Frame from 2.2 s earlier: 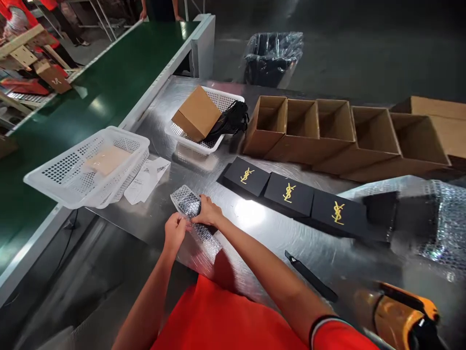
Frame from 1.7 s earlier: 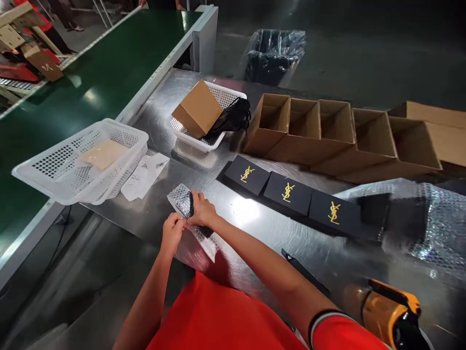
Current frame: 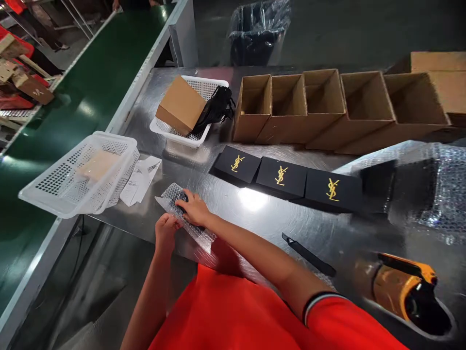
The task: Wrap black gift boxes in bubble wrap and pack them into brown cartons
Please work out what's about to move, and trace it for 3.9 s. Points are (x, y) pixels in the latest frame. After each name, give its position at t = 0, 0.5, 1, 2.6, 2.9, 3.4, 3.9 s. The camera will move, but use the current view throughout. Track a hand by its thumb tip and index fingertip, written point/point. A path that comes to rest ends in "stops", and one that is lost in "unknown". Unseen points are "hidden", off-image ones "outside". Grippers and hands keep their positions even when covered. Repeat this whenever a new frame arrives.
black gift box: (188, 209) (187, 211) (196, 210) (186, 210) (188, 210) (186, 209) (179, 214)
bubble wrap sheet: (186, 216) (184, 217) (195, 213) (182, 212) (184, 213) (182, 212) (174, 216)
orange tape dispenser: (405, 291) (405, 291) (405, 291) (405, 291) (423, 298) (352, 280) (194, 213)
left hand: (178, 218)/(175, 223) (175, 220)/(172, 224) (188, 209)/(187, 206) (186, 217)/(189, 207) stops
right hand: (184, 215)/(176, 205) (187, 225)/(177, 211) (190, 216)/(182, 191) (285, 248)/(290, 246) (394, 295)/(408, 300) (362, 299)/(350, 289) (196, 212)/(200, 221)

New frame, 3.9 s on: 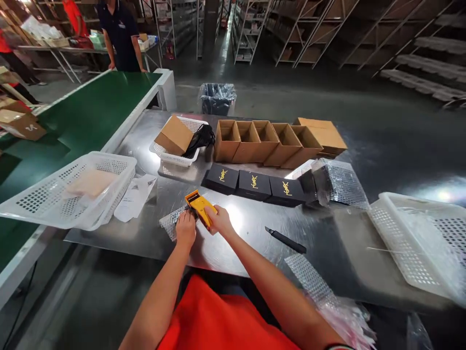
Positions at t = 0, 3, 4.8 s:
black gift box: (185, 218) (211, 244) (238, 230)
bubble wrap sheet: (180, 221) (212, 246) (236, 234)
orange tape dispenser: (202, 209) hidden (335, 279)
left hand: (191, 220)/(193, 213) (197, 249)/(195, 234) (233, 222)/(234, 222)

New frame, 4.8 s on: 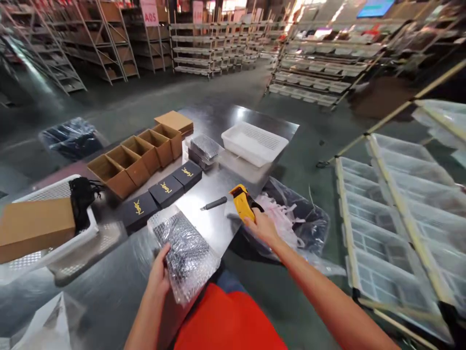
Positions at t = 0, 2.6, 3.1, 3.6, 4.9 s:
black gift box: (182, 247) hidden hidden hidden (189, 151)
bubble wrap sheet: (183, 253) hidden hidden hidden (189, 151)
black gift box: (138, 209) hidden (136, 244) (136, 244) (147, 240)
bubble wrap sheet: hidden outside outside outside (149, 323)
orange tape dispenser: (245, 204) hidden hidden hidden (221, 183)

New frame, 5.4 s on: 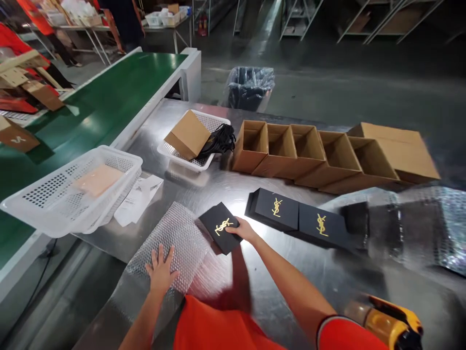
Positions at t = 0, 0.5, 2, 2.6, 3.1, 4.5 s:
black gift box: (222, 227) (254, 261) (187, 233) (188, 232) (185, 234) (193, 228)
bubble wrap sheet: (167, 253) (170, 254) (168, 263) (169, 252) (165, 261) (171, 253)
left hand: (173, 270)/(172, 249) (173, 268)/(171, 249) (175, 261)/(177, 250) (193, 255)/(193, 237) (197, 257)/(194, 237) (195, 249)/(192, 223)
right hand: (228, 231)/(230, 224) (252, 261)/(255, 251) (190, 232)/(191, 219) (206, 208)/(208, 201) (197, 225)/(192, 224) (193, 230)/(190, 214)

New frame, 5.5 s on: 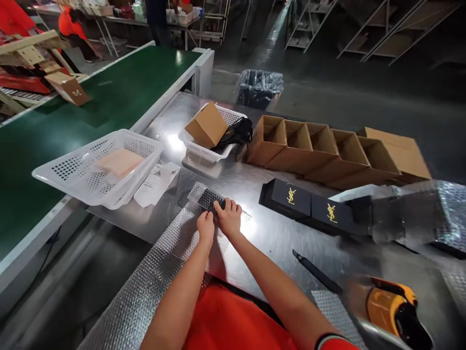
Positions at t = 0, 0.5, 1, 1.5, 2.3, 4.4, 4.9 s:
black gift box: (215, 204) (216, 209) (215, 215) (215, 211) (206, 216) (199, 215) (198, 213)
bubble wrap sheet: (197, 222) (201, 223) (199, 224) (198, 221) (197, 227) (203, 216) (208, 212)
black utility knife: (317, 272) (317, 272) (317, 272) (317, 272) (323, 276) (291, 259) (291, 259)
right hand: (215, 212)/(215, 202) (216, 224)/(211, 210) (207, 233)/(198, 227) (208, 228)/(201, 223) (293, 253)/(294, 241) (214, 236)/(213, 225) (214, 222)/(213, 215)

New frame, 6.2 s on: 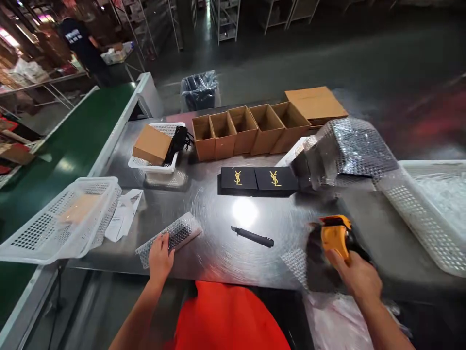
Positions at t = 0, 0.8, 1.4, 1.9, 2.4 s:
black gift box: (173, 238) (171, 233) (200, 246) (202, 246) (205, 253)
bubble wrap sheet: (170, 240) (159, 242) (194, 253) (198, 254) (203, 260)
orange tape dispenser: (339, 241) (176, 232) (206, 274) (210, 330) (206, 293)
left hand: (171, 246)/(169, 233) (172, 245)/(163, 223) (195, 262)/(192, 233) (196, 270)/(199, 239) (201, 280)/(204, 247)
right hand: (330, 250)/(333, 260) (173, 228)/(179, 236) (206, 282)/(205, 294) (214, 349)/outside (225, 304)/(225, 312)

